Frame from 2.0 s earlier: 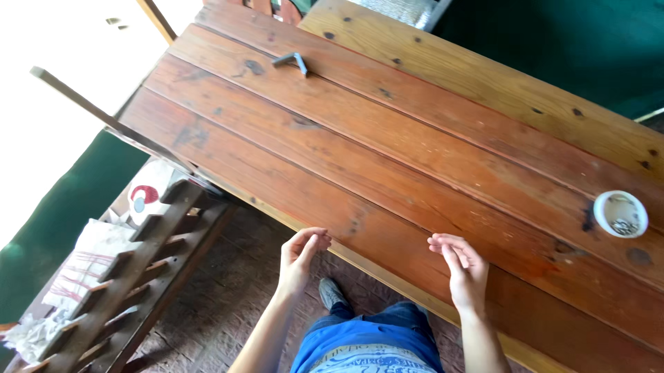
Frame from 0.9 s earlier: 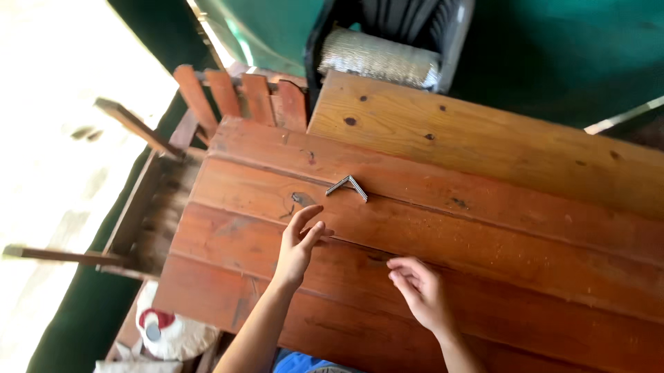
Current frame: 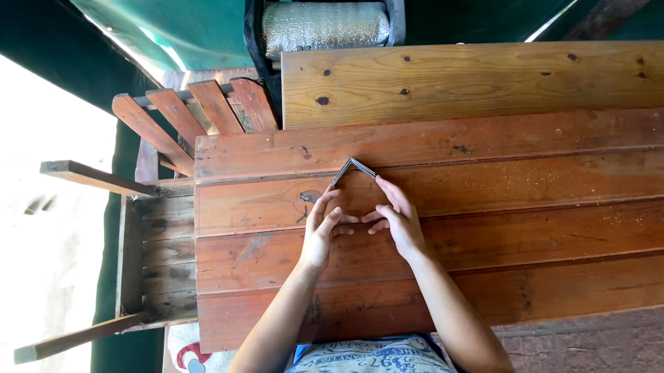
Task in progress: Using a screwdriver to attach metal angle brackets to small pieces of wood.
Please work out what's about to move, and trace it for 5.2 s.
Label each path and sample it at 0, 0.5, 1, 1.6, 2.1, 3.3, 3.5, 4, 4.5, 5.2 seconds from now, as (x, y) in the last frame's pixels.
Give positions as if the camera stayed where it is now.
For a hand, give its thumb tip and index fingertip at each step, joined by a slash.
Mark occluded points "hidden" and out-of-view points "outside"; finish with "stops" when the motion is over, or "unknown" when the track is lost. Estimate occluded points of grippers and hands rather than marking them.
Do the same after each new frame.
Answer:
metal angle bracket: (352, 164) (371, 204) (456, 228) (633, 251) outside outside outside stops
left hand: (338, 208)/(341, 193) (358, 230)/(355, 218) (446, 252)/(446, 246) (618, 273)/(622, 263) (653, 233)/(660, 229) outside outside outside outside outside
right hand: (380, 207)/(377, 179) (394, 217)/(394, 215) (489, 248)/(487, 244) outside outside outside outside outside outside outside

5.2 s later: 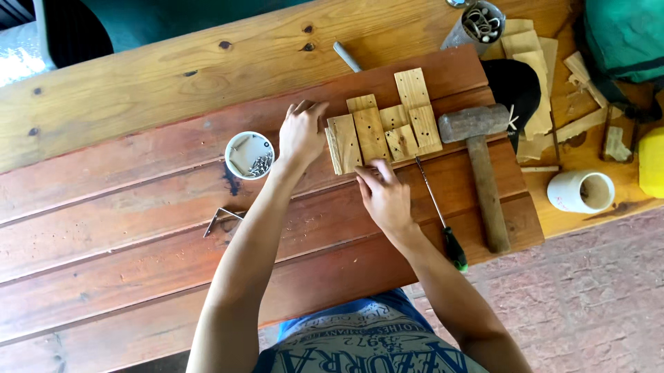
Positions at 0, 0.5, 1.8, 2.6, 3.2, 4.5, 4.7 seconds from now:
metal angle bracket: (220, 211) (220, 211) (220, 211) (241, 248) (253, 243) (258, 244) (258, 244)
small drilled wood piece: (345, 143) (321, 163) (238, 260) (221, 266) (223, 270) (236, 262) (237, 262)
left hand: (319, 116)/(328, 105) (289, 151)/(300, 135) (198, 269)/(192, 260) (187, 247)/(201, 245) (212, 255)/(208, 245) (225, 259)/(227, 253) (225, 258)/(226, 253)
right hand: (360, 177)/(354, 170) (346, 189)/(345, 179) (267, 266)/(264, 239) (246, 261)/(234, 237) (251, 252)/(254, 237) (258, 247)/(255, 237) (258, 248)/(258, 234)

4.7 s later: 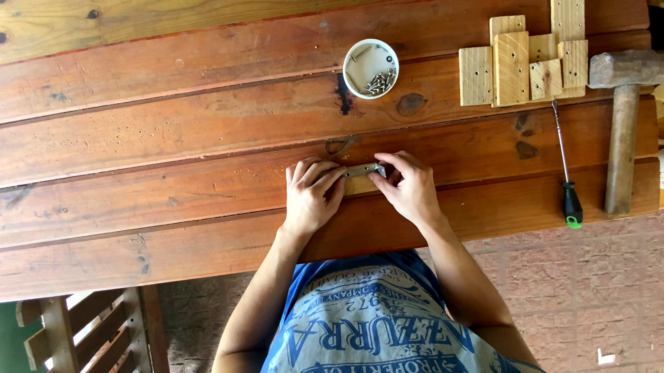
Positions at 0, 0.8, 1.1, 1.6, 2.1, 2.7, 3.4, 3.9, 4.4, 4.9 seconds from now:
metal angle bracket: (371, 169) (376, 162) (374, 160) (375, 161) (372, 165) (373, 168) (372, 168) (374, 170) (370, 177) (418, 171)
small drilled wood piece: (358, 182) (366, 174) (363, 173) (363, 174) (362, 178) (360, 181) (360, 181) (363, 183) (361, 190) (406, 183)
small silver screw: hidden hidden hidden hidden (398, 161) (367, 172) (366, 172) (366, 171) (364, 180) (413, 173)
left hand: (341, 178)/(346, 171) (363, 171)/(365, 161) (355, 157)/(355, 150) (355, 157)/(356, 149) (360, 175)/(352, 159) (360, 173)/(355, 167) (359, 174)/(355, 168) (359, 176)/(356, 170) (359, 180)/(361, 167) (405, 174)/(407, 168)
right hand: (373, 173)/(377, 157) (401, 152)/(402, 136) (390, 98)/(389, 88) (381, 89)/(380, 92) (403, 168)/(406, 165) (375, 177)/(370, 178) (371, 183)/(366, 178) (371, 192)/(384, 148) (370, 200)/(378, 164) (439, 204)/(460, 181)

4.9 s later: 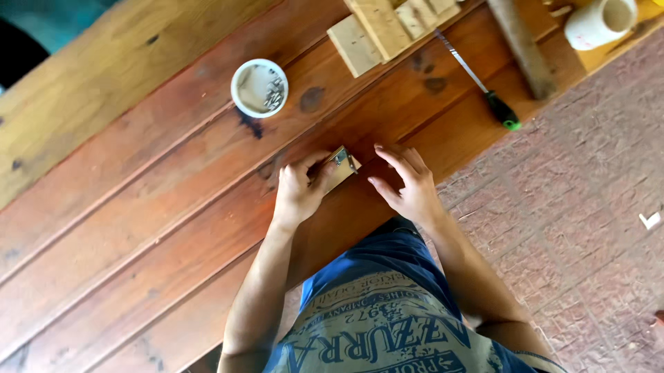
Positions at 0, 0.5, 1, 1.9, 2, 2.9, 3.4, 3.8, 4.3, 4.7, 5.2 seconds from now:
metal angle bracket: (342, 155) (426, 89) (402, 89) (261, 185) stops
small drilled wood piece: (336, 172) (420, 105) (398, 107) (256, 207) (257, 207) (260, 204) stops
black and green screwdriver: (482, 88) (478, 90) (483, 98) (356, 196) (357, 195) (355, 187) (353, 188) (357, 185) stops
small silver screw: (338, 160) (421, 94) (397, 95) (264, 197) stops
left hand: (332, 165)/(332, 158) (416, 97)/(416, 90) (393, 101)/(387, 93) (261, 205)/(252, 200) (261, 204)/(252, 200) (262, 206)/(255, 199) stops
right hand: (371, 176)/(374, 147) (483, 106)/(499, 83) (503, 97)/(510, 82) (367, 206)/(360, 201) (367, 205)/(360, 200) (364, 192)/(357, 194) (360, 198)/(353, 189) (363, 200)/(361, 183) (360, 184)/(365, 192) (358, 191)/(364, 186) (363, 189)/(363, 182)

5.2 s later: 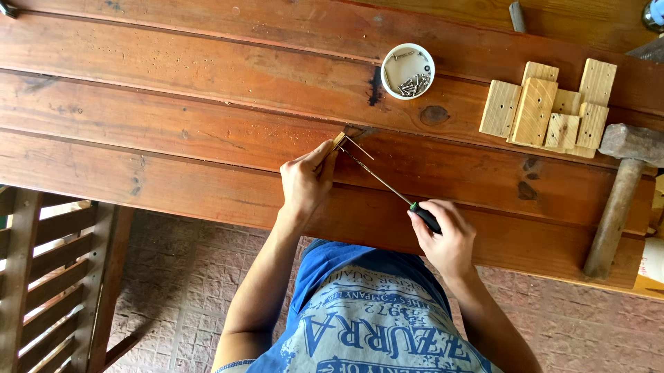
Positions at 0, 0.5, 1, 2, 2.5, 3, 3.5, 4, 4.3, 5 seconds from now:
metal angle bracket: (349, 139) (348, 138) (349, 138) (392, 133) (465, 151) (523, 177) (508, 172) (396, 135) (386, 127) (377, 132)
small drilled wood piece: (332, 148) (332, 148) (332, 148) (370, 141) (443, 153) (503, 176) (489, 174) (375, 144) (367, 131) (350, 138)
black and green screwdriver: (404, 200) (402, 199) (398, 198) (438, 219) (504, 201) (570, 227) (573, 227) (568, 224) stops
small silver screw: (341, 149) (341, 147) (342, 148) (382, 141) (454, 156) (512, 181) (498, 177) (387, 144) (377, 134) (367, 137)
left hand: (333, 154)/(333, 143) (334, 153)/(334, 142) (334, 154)/(334, 143) (376, 143)/(375, 132) (446, 155)/(450, 145) (502, 179)/(508, 169) (489, 176)/(494, 167) (380, 146)/(381, 136) (370, 134)/(374, 124) (346, 144)/(350, 131)
right hand: (412, 210)/(418, 205) (406, 210)/(413, 200) (407, 215)/(404, 203) (454, 234)/(451, 223) (517, 215)/(525, 202) (577, 241)/(597, 232) (572, 241)/(592, 233) (447, 164)/(446, 156) (417, 116)/(414, 111) (407, 83)/(407, 80)

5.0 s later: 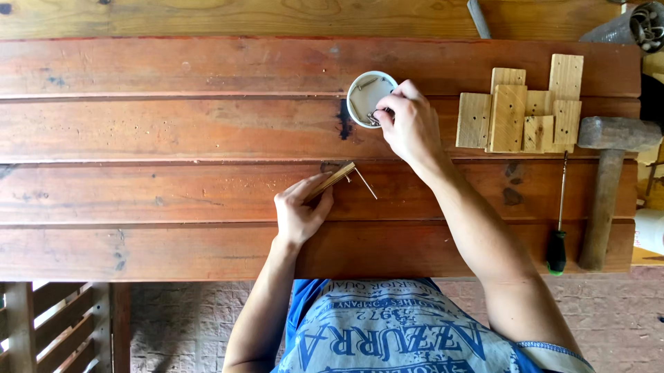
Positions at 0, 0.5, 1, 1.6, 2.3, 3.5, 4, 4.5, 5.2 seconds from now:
metal angle bracket: (357, 171) (380, 176) (434, 187) (430, 182) (429, 181) (518, 190) (499, 185) (399, 167) (350, 167)
small drilled wood piece: (331, 181) (359, 191) (410, 202) (405, 194) (405, 191) (501, 203) (481, 200) (385, 190) (330, 186)
black and green screwdriver: (560, 223) (560, 223) (560, 223) (560, 223) (560, 223) (567, 232) (586, 240) (481, 239) (408, 233)
small silver screw: (348, 178) (372, 181) (423, 190) (420, 188) (419, 187) (513, 192) (493, 187) (392, 176) (345, 176)
small silver screw: hidden (434, 167) (420, 219) (411, 201) (404, 199) (495, 200) (478, 197) (380, 192) (335, 193)
left hand: (328, 188)/(329, 175) (350, 194)/(355, 176) (398, 202)/(406, 187) (399, 204)/(399, 184) (398, 202)/(406, 193) (490, 203)/(499, 192) (472, 203)/(478, 194) (379, 198)/(381, 186) (331, 198)/(326, 182)
right hand: (379, 112)/(379, 109) (438, 166)/(440, 160) (421, 220)/(426, 222) (414, 205)/(410, 207) (409, 200)/(412, 199) (570, 252)/(593, 244) (607, 261)/(620, 246) (498, 262)/(502, 251) (420, 250)/(415, 245)

